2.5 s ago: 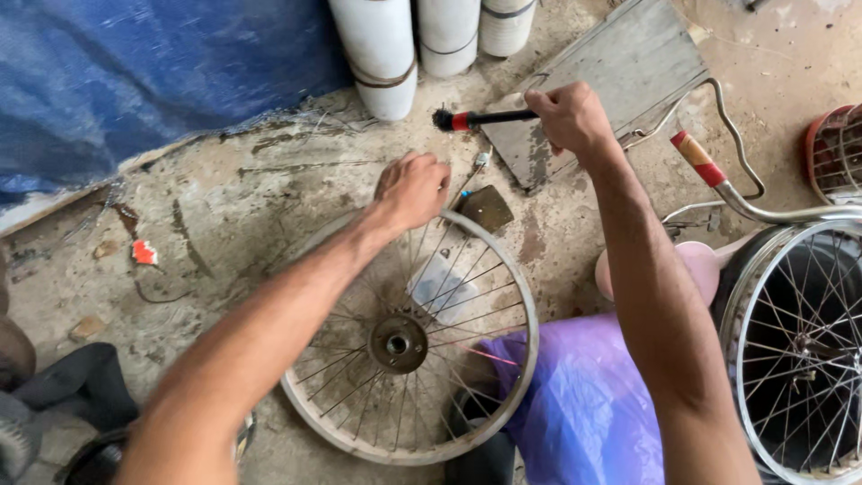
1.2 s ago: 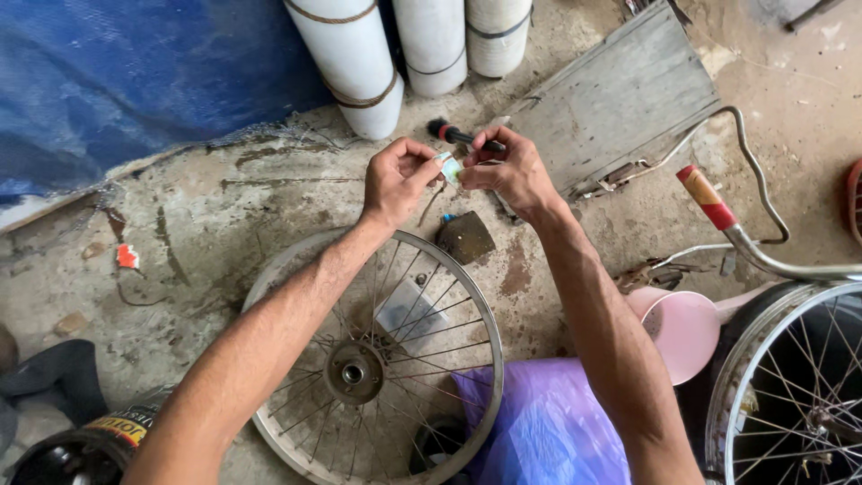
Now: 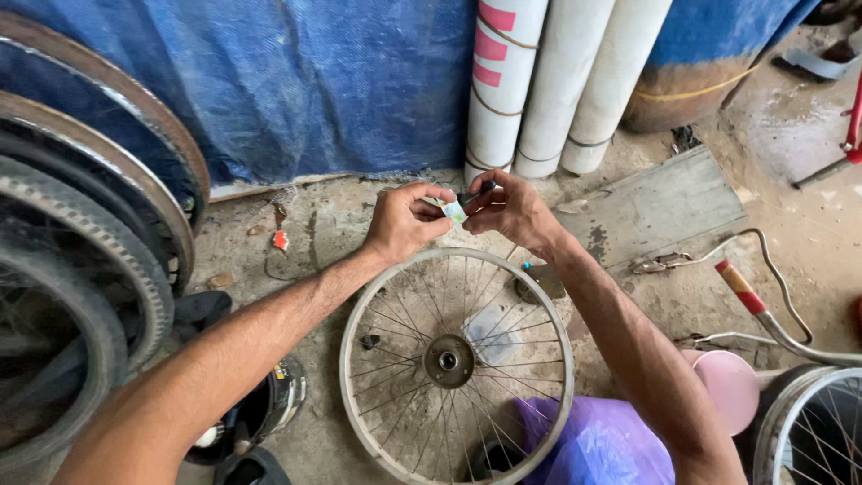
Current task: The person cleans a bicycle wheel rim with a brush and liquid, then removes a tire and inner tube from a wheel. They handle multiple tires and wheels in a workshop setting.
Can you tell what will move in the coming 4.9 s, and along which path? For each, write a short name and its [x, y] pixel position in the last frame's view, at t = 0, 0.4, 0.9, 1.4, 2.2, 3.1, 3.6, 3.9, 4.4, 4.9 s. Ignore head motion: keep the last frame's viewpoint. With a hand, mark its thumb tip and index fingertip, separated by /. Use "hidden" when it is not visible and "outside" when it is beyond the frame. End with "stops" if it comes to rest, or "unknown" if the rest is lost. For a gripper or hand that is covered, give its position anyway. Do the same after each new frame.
black brush with red band: [477, 193] [402, 210] [290, 267] [248, 303] [266, 285] [300, 211] [319, 211] [354, 220] [347, 219] [464, 207]
small white-green paper scrap: [454, 212] [390, 218] [273, 300] [231, 402] outside stops
left hand: [449, 223]/[451, 201] [365, 237]/[368, 214] [213, 355]/[228, 326] outside [212, 381]/[212, 378] [259, 316]/[261, 314] [273, 306]/[273, 303] [275, 292]/[271, 293] [294, 241]/[308, 231] [266, 251]/[241, 230]
right hand: [471, 225]/[473, 193] [403, 191]/[412, 209] [290, 247]/[303, 253] [248, 282]/[259, 283] [278, 285]/[286, 288] [314, 216]/[322, 216] [353, 208]/[356, 209] [389, 209]/[381, 201] [365, 215]/[367, 219] [476, 198]/[486, 215]

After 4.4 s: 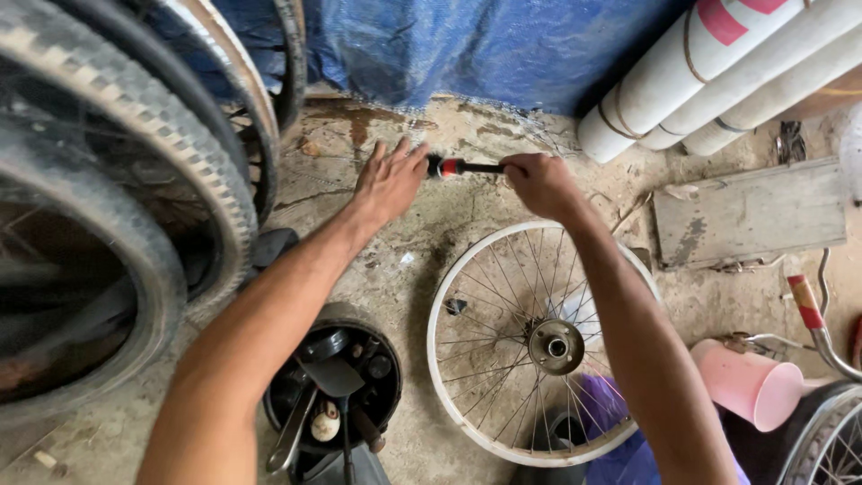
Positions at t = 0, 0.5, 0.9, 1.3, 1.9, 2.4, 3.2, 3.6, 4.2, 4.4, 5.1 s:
black brush with red band: [482, 168] [609, 186] [504, 146] [608, 179] [447, 264] [430, 325] [399, 338] [410, 430] [394, 389] [457, 319] [597, 298]
white-rimmed spoked bicycle wheel: [554, 346] [554, 346] [554, 346] [554, 346] [554, 346] [554, 346] [554, 346] [554, 346] [554, 346] [554, 346] [526, 366]
black bucket of tools: [333, 377] [333, 377] [333, 377] [333, 377] [333, 377] [333, 424] [291, 477] [259, 469] [240, 410] stops
left hand: [406, 175]/[418, 166] [366, 177]/[343, 145] [369, 154]/[359, 129] [385, 179]/[378, 171] [382, 296]/[375, 277] [348, 375]/[357, 353] [263, 453]/[279, 419] [211, 458]/[218, 437] [285, 407]/[285, 389] [338, 431]/[336, 421] [522, 412]/[539, 333]
right hand: [509, 170]/[501, 174] [629, 182]/[632, 203] [528, 150]/[527, 167] [629, 182]/[632, 201] [494, 245]/[500, 254] [466, 302]/[466, 298] [420, 305]/[435, 315] [421, 383]/[428, 387] [408, 343]/[430, 345] [480, 287]/[491, 290] [596, 354]/[609, 323]

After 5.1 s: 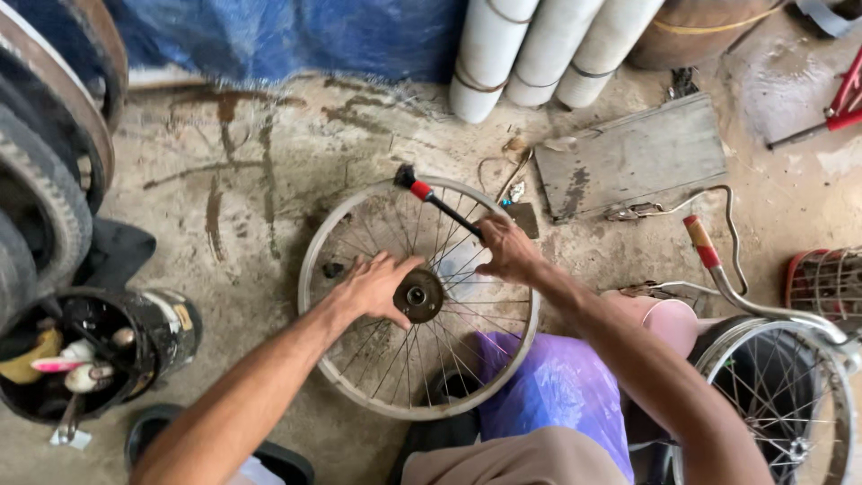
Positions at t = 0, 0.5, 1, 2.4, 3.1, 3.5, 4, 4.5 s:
black brush with red band: [453, 213] [431, 225] [558, 131] [647, 170] [648, 154] [678, 142] stops
white-rimmed spoked bicycle wheel: [418, 296] [418, 283] [530, 188] [607, 192] [636, 188] [653, 160] stops
left hand: [403, 333]/[418, 261] [412, 310]/[434, 246] [523, 205]/[571, 153] [606, 184]/[664, 159] [548, 153]/[566, 135] [421, 107]/[438, 80] [75, 1]/outside outside
right hand: [475, 272]/[482, 240] [497, 249]/[476, 223] [644, 160]/[637, 139] [683, 204]/[709, 192] [658, 173]/[667, 152] [558, 140]/[562, 89] [286, 99]/[262, 35] outside

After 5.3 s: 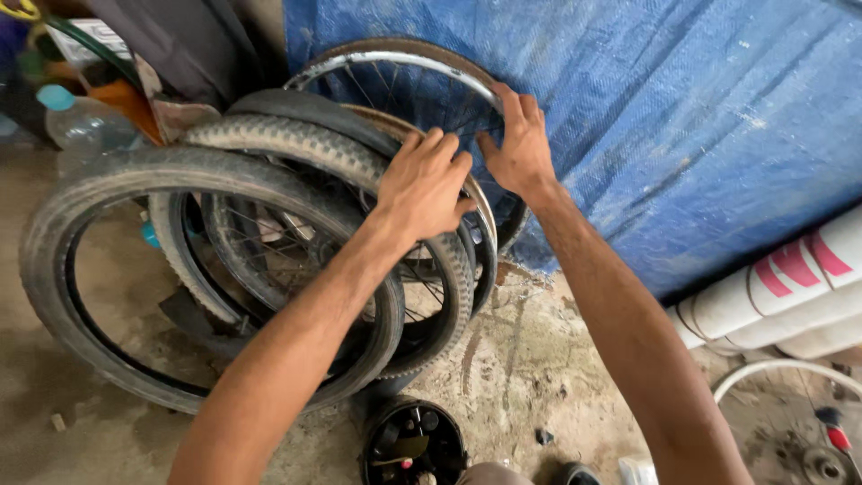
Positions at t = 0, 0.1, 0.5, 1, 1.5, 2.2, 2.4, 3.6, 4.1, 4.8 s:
rusty spoked wheel with large hub: [411, 155] [411, 161] [430, 176] [435, 188] [533, 227] [596, 252] [589, 253] [648, 216] [661, 220] [658, 224]
rusty spoked wheel with silver hub: [377, 222] [378, 228] [384, 240] [386, 236] [388, 233] [390, 215] [392, 217] [392, 190] stops
worn gray smooth tire: [213, 280] [214, 289] [209, 299] [200, 286] [208, 267] [243, 250] [251, 263] [269, 240] stops
knobby treaded tire: [312, 249] [314, 256] [316, 267] [308, 256] [312, 251] [329, 228] [336, 240] [343, 213] stops
thin black tire: [339, 218] [341, 226] [344, 234] [340, 228] [350, 221] [371, 199] [371, 206] [368, 185] stops
left hand: [470, 207]/[457, 171] [469, 216]/[456, 180] [476, 235]/[456, 197] [479, 238]/[463, 198] [496, 248]/[490, 209] [505, 227]/[500, 197] [500, 227]/[496, 206] [603, 161]/[602, 142] [658, 151]/[666, 134] [599, 166]/[596, 154]
right hand: [483, 136]/[498, 82] [475, 131]/[494, 89] [500, 125]/[509, 112] [493, 144]/[523, 106] [583, 193]/[612, 156] [651, 211]/[667, 188] [652, 207]/[666, 182] [787, 162]/[816, 154] [804, 182]/[833, 185] [771, 183]/[804, 159]

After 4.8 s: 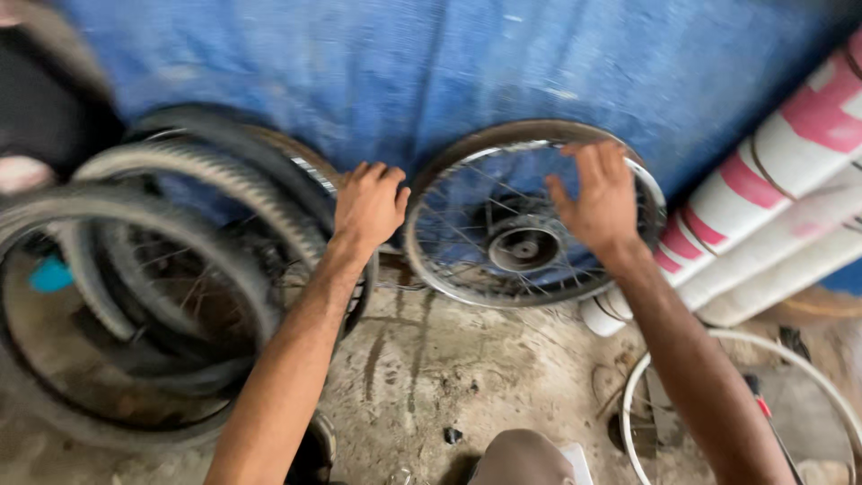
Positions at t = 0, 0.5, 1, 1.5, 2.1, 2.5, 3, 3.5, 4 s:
rusty spoked wheel with silver hub: [256, 236] [256, 236] [253, 271] [276, 272] [394, 298] [489, 306] [542, 280] [537, 275] [537, 282]
worn gray smooth tire: [114, 317] [114, 317] [116, 355] [106, 357] [83, 360] [91, 348] [149, 343] stops
knobby treaded tire: [195, 263] [195, 263] [191, 308] [180, 314] [164, 316] [185, 296] [227, 289] stops
thin black tire: [229, 226] [229, 226] [209, 271] [219, 275] [216, 260] [236, 255] stops
left hand: [406, 188]/[400, 176] [301, 251]/[294, 228] [286, 263]/[277, 250] [272, 263]/[261, 258] [274, 246]/[267, 238] [321, 237]/[315, 214] [432, 251]/[422, 223] [433, 248]/[422, 220] [430, 271]/[414, 236]
right hand: [553, 178]/[565, 152] [333, 233]/[330, 201] [309, 228]/[333, 190] [307, 223]/[322, 198] [411, 257]/[406, 205] [520, 277]/[519, 222] [590, 239]/[589, 194] [585, 222]/[584, 181] [572, 228]/[568, 186]

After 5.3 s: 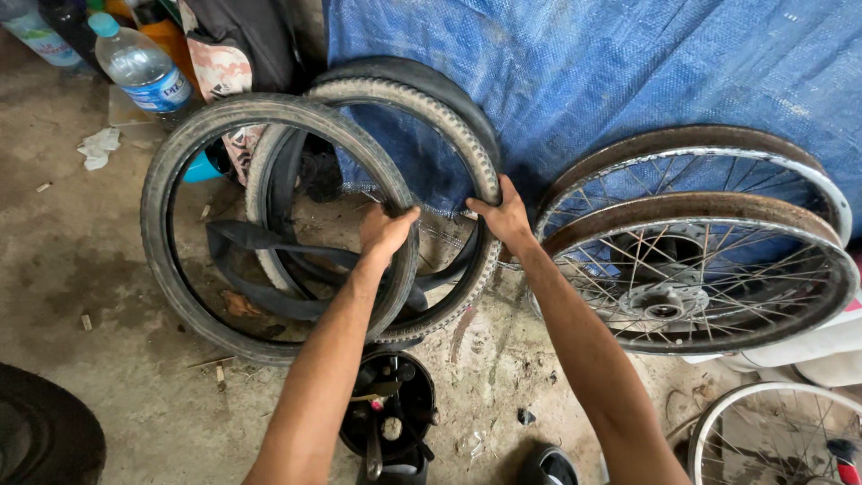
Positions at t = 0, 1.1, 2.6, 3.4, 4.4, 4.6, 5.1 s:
worn gray smooth tire: [279, 229] [330, 219] [721, 388] [726, 353] [709, 348] [706, 347] [712, 339]
knobby treaded tire: [373, 212] [358, 188] [723, 351] [719, 314] [717, 318] [721, 322] [737, 304]
flat black inner tube: [317, 267] [317, 267] [317, 267] [317, 267] [492, 319] [492, 291] [537, 248]
left hand: [417, 210]/[392, 207] [464, 143]/[408, 140] [693, 331]/[683, 316] [592, 287]/[599, 195] [481, 298]/[493, 287] [487, 263]/[498, 247] [539, 201]/[534, 201]
right hand: [468, 201]/[487, 179] [465, 176]/[477, 129] [790, 381]/[819, 283] [711, 297]/[760, 209] [709, 275]/[684, 214] [751, 290]/[754, 214] [804, 302]/[843, 217]

